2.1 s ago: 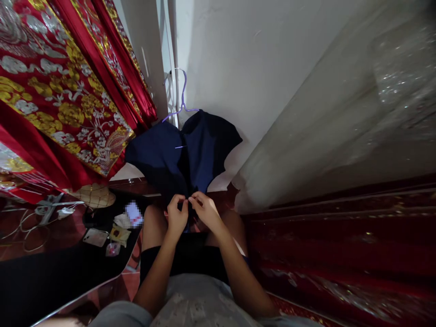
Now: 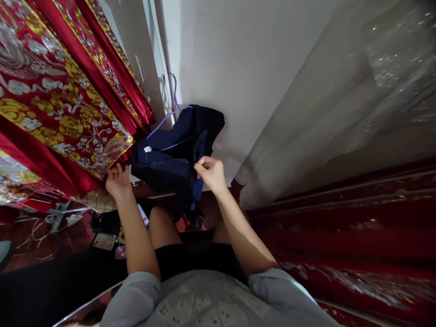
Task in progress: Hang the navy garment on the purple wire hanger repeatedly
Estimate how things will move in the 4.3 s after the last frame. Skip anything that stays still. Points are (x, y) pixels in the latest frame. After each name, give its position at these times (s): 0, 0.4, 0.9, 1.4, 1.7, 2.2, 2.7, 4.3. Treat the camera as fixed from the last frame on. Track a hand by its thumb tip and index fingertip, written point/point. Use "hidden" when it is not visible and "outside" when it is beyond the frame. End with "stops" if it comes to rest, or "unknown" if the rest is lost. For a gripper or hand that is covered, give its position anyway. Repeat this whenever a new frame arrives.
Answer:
navy garment: (181, 154) (189, 159) (195, 154) (192, 173) (180, 190) (195, 185) (189, 184) (199, 164)
left hand: (109, 166)/(112, 171) (149, 154)/(137, 148) (139, 151)/(142, 151) unknown
right hand: (195, 167)/(199, 171) (189, 193)/(191, 197) (200, 194)/(202, 198) (194, 191)/(194, 191) (182, 204)/(178, 193) (189, 151)/(186, 149) (210, 145)/(218, 149) (251, 113)/(240, 126)

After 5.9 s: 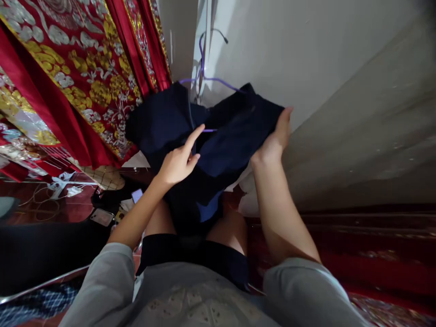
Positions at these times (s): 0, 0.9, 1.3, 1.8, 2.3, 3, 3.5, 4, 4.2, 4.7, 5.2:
navy garment: (204, 145) (185, 150) (193, 150) (194, 151) (196, 149) (195, 143) (192, 153) (197, 149) (203, 165) (195, 194) (190, 182)
purple wire hanger: (202, 82) (198, 102) stops
left hand: (197, 154)/(199, 132) (204, 173)/(204, 166) (191, 187)/(187, 181) (195, 182)/(195, 185) (193, 160)/(192, 154) (180, 110)/(178, 116) (198, 133)/(192, 140) (150, 156)/(153, 167) (172, 159)/(171, 165) (193, 170)/(197, 167) (164, 184)/(157, 189)
right hand: (292, 115)/(270, 107) (196, 177)/(194, 186) (198, 180)/(196, 189) (204, 132)/(205, 145) (205, 126)/(203, 144) (193, 148)/(194, 161) (194, 132)/(198, 146) (198, 165)/(201, 173) (215, 172)/(216, 179) (199, 179)/(203, 184) (204, 141)/(206, 147)

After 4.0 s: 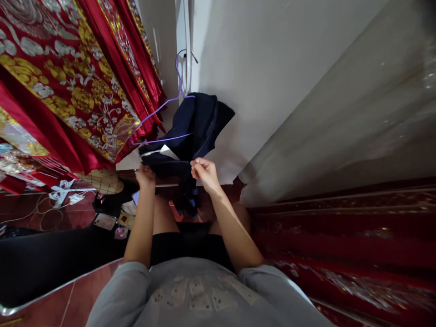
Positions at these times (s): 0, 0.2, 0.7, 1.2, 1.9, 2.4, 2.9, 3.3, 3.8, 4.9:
navy garment: (191, 145) (198, 161) (192, 190) (187, 179) (195, 153) (209, 141) (204, 148) (177, 173) (187, 211) (187, 153)
purple wire hanger: (181, 100) (181, 100) (181, 100) (181, 100) (185, 98) (179, 96) (184, 95) (141, 125) (207, 142) (198, 97)
left hand: (145, 157)/(149, 168) (167, 158)/(167, 164) (187, 167)/(192, 163) (161, 184)/(155, 189) (154, 123)/(157, 124) (149, 119)/(151, 117) (157, 119)/(154, 124) (152, 119)/(150, 126) (224, 147)/(223, 131) (170, 182)/(167, 177)
right hand: (192, 161)/(196, 169) (211, 166)/(212, 174) (195, 176)/(199, 180) (197, 137)/(200, 142) (231, 123)/(240, 102) unknown

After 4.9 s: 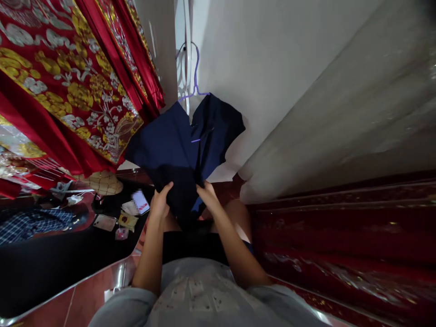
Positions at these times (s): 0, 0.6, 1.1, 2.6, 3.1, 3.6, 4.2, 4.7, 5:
navy garment: (186, 153) (202, 146) (196, 146) (197, 158) (198, 194) (186, 175) (191, 172) (211, 146) (207, 148)
purple wire hanger: (196, 94) (196, 94) (196, 94) (196, 94) (196, 94) (196, 94) (205, 96) (194, 95) (189, 98)
left hand: (171, 183)/(166, 178) (198, 197)/(201, 194) (199, 194)/(201, 196) (163, 168)/(166, 175) (191, 180)/(195, 178) (149, 169)/(144, 176) (166, 134)/(175, 130) (157, 124)/(161, 121) (159, 122)/(163, 112)
right hand: (193, 186)/(193, 186) (198, 189)/(199, 203) (201, 173)/(198, 180) (200, 174)/(201, 180) (197, 160)/(193, 160) (210, 134)/(220, 140) (219, 140)/(217, 138) unknown

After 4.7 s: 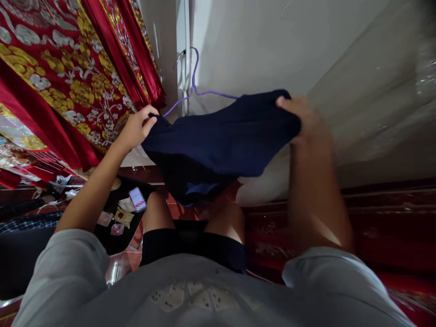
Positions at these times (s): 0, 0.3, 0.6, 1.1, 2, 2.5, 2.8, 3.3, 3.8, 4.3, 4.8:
navy garment: (208, 145) (204, 147) (202, 147) (191, 153) (193, 153) (195, 154) (180, 144) (184, 143) (184, 143) (184, 143) (189, 143)
purple wire hanger: (194, 94) (189, 97) (194, 96) (173, 97) (171, 84) (182, 95) stops
left hand: (156, 121)/(161, 118) (158, 120)/(163, 110) (148, 128)/(149, 132) (172, 103)/(180, 102) (155, 121)/(151, 125) (181, 144)/(181, 152) (183, 162)/(185, 167) (186, 189)/(185, 181) (191, 186)/(190, 188) (189, 186)/(186, 177) (187, 183)/(189, 183)

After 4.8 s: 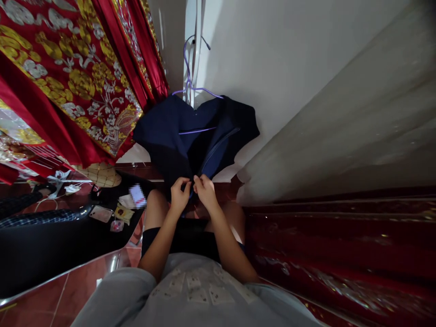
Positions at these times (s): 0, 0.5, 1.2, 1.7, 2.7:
navy garment: (193, 141) (192, 139) (189, 142) (198, 148) (201, 146)
left hand: (190, 182)/(191, 182) (192, 181)/(195, 182) (197, 181)/(198, 182) (197, 122)/(198, 125) (157, 166)/(165, 170)
right hand: (194, 176)/(197, 185) (193, 179)/(196, 180) (205, 111)/(204, 124) (195, 121)/(203, 132) (193, 170)/(195, 173)

